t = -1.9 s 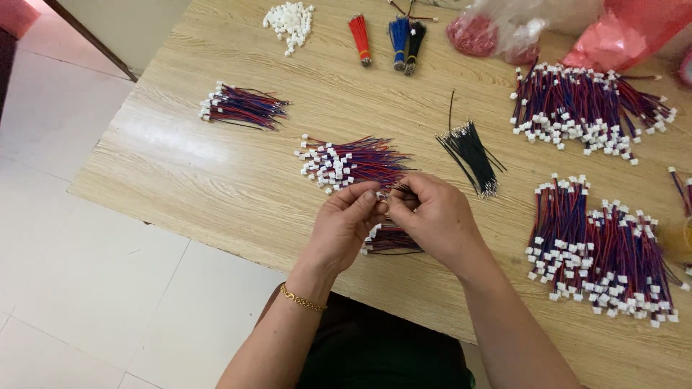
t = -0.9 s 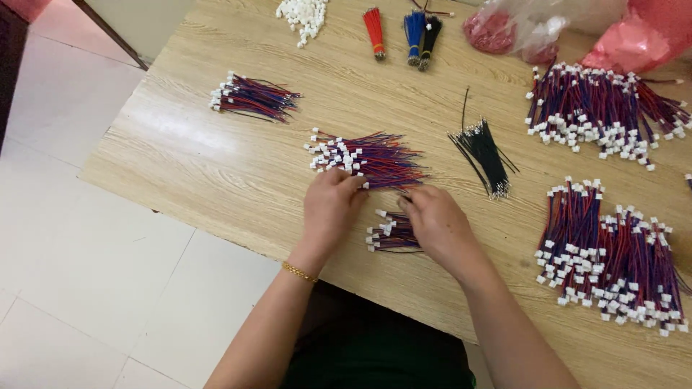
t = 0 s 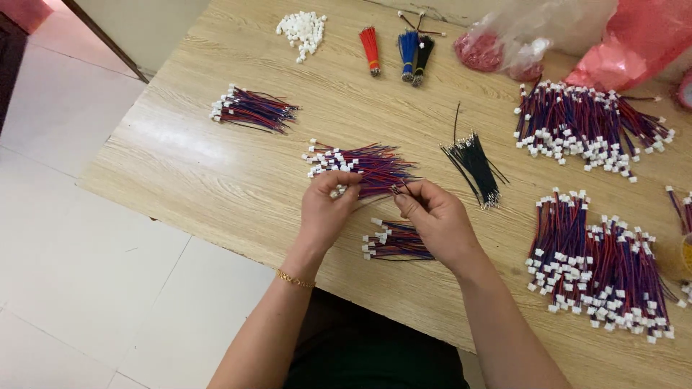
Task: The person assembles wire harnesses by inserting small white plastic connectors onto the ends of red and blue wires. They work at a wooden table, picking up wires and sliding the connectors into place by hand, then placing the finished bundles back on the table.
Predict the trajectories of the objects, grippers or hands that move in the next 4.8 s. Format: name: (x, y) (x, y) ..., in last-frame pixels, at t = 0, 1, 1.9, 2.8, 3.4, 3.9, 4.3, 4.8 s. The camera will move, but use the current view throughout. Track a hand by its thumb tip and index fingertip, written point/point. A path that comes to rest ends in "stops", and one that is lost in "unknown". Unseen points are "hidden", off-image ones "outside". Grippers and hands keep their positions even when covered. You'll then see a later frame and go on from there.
red and blue wire harness with white connector: (373, 199) (394, 198) (401, 206) (399, 216) hidden hidden hidden hidden
red and blue wire harness with white connector: hidden hidden hidden (371, 204) (388, 203) (390, 205) (394, 200) (391, 205)
small bunch of black wires: (407, 191) (418, 195) (417, 202) (405, 193) (399, 202) (402, 202) (412, 202) (408, 203)
left hand: (356, 187)/(359, 178) (380, 194)/(388, 186) (394, 207)/(397, 196) (352, 220)/(351, 217) (377, 205)/(376, 195) (378, 200)/(379, 197) (378, 204)/(382, 193) (376, 209)/(378, 194)
right hand: (398, 196)/(395, 198) (398, 201)/(401, 200) (402, 209)/(405, 209) (402, 199)/(399, 202) (392, 208)/(389, 209) (395, 210)/(391, 207) (396, 205)/(398, 199) (390, 207)/(394, 206)

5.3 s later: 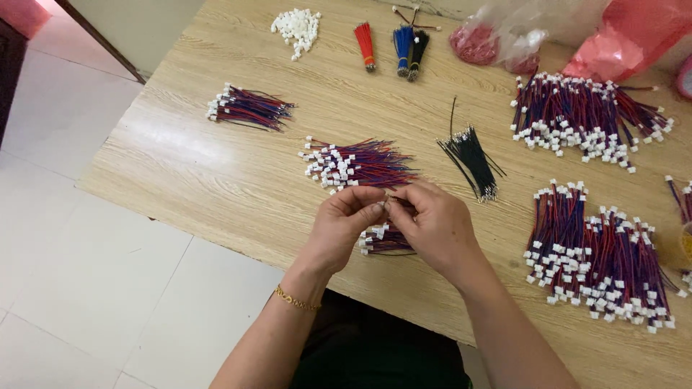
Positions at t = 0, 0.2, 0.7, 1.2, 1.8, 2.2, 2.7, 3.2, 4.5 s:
red and blue wire harness with white connector: hidden hidden (371, 188) (373, 176) (399, 187) (390, 193) (393, 196) (394, 198) (400, 208)
small bunch of black wires: (402, 201) (404, 195) (401, 191) (400, 189) (408, 187) (406, 190) (407, 191) (406, 193) (407, 185)
left hand: (381, 207)/(382, 193) (373, 199)/(375, 184) (349, 196)/(346, 193) (350, 182)/(354, 175) (379, 190)/(379, 185) (370, 191)/(375, 183) (371, 194)/(376, 187) (374, 194)/(379, 187) (355, 178)/(355, 171)
right hand: (386, 202)/(390, 201) (394, 200)/(397, 196) (400, 204)/(403, 207) (394, 191)/(390, 195) (389, 196)/(387, 194) (387, 195)/(391, 193) (390, 196)/(394, 195) (391, 199)/(395, 200) (405, 190)/(403, 186)

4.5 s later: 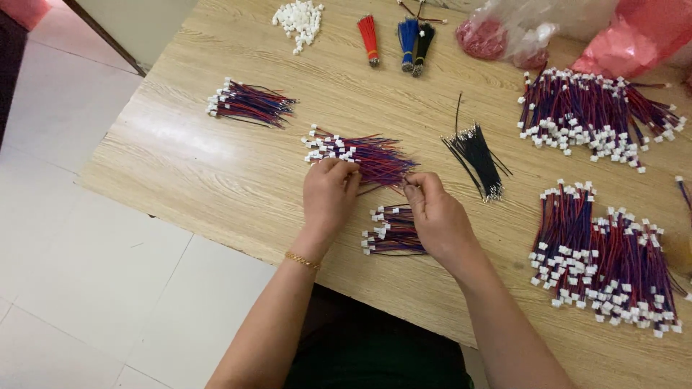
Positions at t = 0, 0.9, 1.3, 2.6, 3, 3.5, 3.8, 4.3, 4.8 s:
red and blue wire harness with white connector: (375, 187) (405, 189) (398, 192) (398, 198) (397, 208) (402, 209) hidden hidden hidden
red and blue wire harness with white connector: hidden hidden hidden hidden hidden (369, 189) (379, 164) (399, 174) (402, 176)
small bunch of black wires: (411, 184) (408, 195) (412, 193) (405, 196) (399, 198) (402, 194) (412, 176) (417, 177) (417, 180)
left hand: (357, 175)/(357, 168) (387, 195)/(389, 191) (381, 193)/(389, 185) (388, 205)/(393, 184) (371, 206)/(372, 185) (350, 199)/(346, 195) (359, 172)/(359, 163) (385, 169)/(386, 166) (383, 168)/(389, 166)
right hand: (409, 189)/(407, 185) (401, 199)/(397, 196) (403, 193)/(400, 188) (394, 205)/(400, 202) (391, 205)/(396, 203) (398, 202)/(399, 199) (405, 184)/(404, 184) (408, 179)/(403, 169) (406, 176)/(407, 177)

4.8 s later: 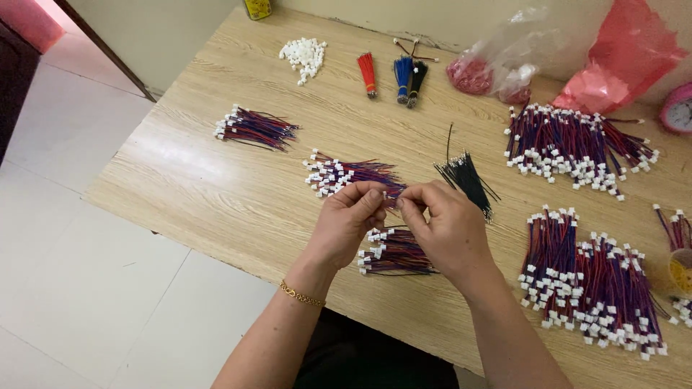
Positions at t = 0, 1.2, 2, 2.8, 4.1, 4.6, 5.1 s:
red and blue wire harness with white connector: (397, 199) (399, 216) (418, 226) hidden hidden hidden hidden
single black wire: (449, 144) (449, 144) (450, 141) (430, 203) (434, 223) (419, 206) (409, 206)
left hand: (379, 191)/(384, 189) (383, 212)/(386, 211) (375, 222)/(376, 218) (386, 211)/(387, 192) (350, 208)/(349, 202) (348, 209)/(346, 204) (341, 195)/(343, 188)
right hand: (400, 198)/(401, 199) (398, 212)/(400, 214) (445, 131)/(454, 136) (433, 204)/(431, 209) (423, 226)/(421, 223) (406, 208)/(405, 207) (396, 205)/(395, 202)

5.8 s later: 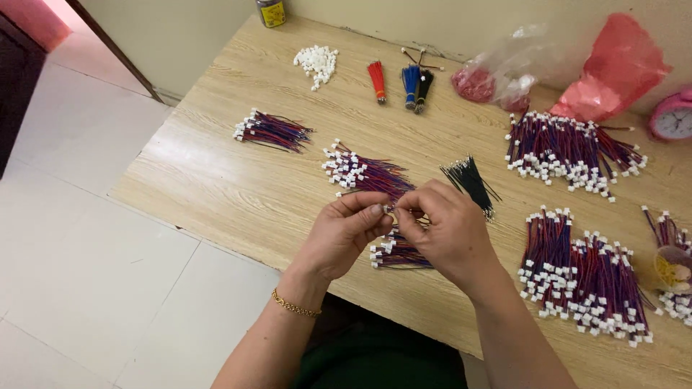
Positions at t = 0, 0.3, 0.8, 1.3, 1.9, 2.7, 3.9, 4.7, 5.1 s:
red and blue wire harness with white connector: (398, 211) (401, 212) (402, 223) (412, 225) (412, 225) hidden hidden hidden hidden
red and blue wire harness with white connector: hidden hidden hidden (379, 205) (379, 208) (381, 152) (398, 193) (397, 196) (399, 200)
small bunch of black wires: hidden hidden hidden hidden (454, 177) (414, 190) (410, 193) stops
left hand: (379, 210)/(385, 200) (380, 211)/(386, 201) (384, 222)/(386, 213) (367, 210)/(366, 204) (364, 212)/(364, 208) (352, 154)/(357, 150) (380, 192)/(385, 190) stops
right hand: (395, 206)/(401, 211) (401, 208)/(405, 212) (393, 218)/(397, 218) (419, 205)/(421, 204) (448, 185)/(450, 190) (409, 190)/(401, 190) (399, 190)/(393, 193) (396, 192)/(396, 190) (396, 197)/(401, 195)

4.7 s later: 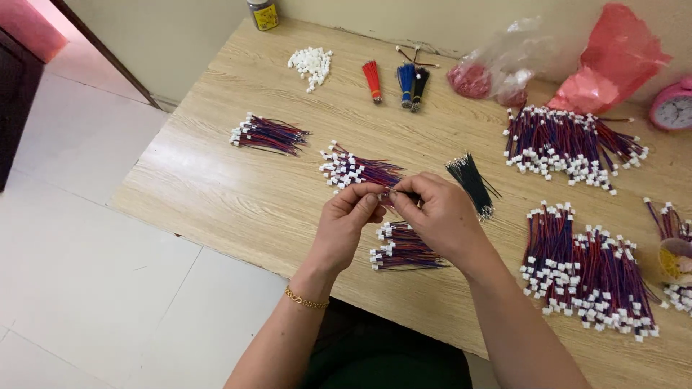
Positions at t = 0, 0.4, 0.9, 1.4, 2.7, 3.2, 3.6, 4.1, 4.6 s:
red and blue wire harness with white connector: (395, 198) (398, 202) (397, 205) (396, 207) (410, 224) hidden hidden hidden hidden
red and blue wire harness with white connector: hidden hidden hidden hidden (369, 200) (370, 200) (370, 201) (393, 197) (398, 204)
left hand: (373, 195)/(379, 189) (375, 198)/(382, 191) (377, 202)/(381, 196) (376, 203)/(381, 200) (349, 200)/(349, 195) (344, 204)/(343, 199) (345, 204)/(344, 197) (374, 200)/(375, 188) (379, 206)/(380, 195)
right hand: (392, 195)/(393, 192) (393, 200)/(398, 197) (393, 202)/(399, 199) (392, 205)/(396, 199) (407, 218)/(414, 225) (404, 194)/(403, 196) (396, 202)/(396, 199) (396, 194)/(397, 194) (396, 200)/(399, 199)

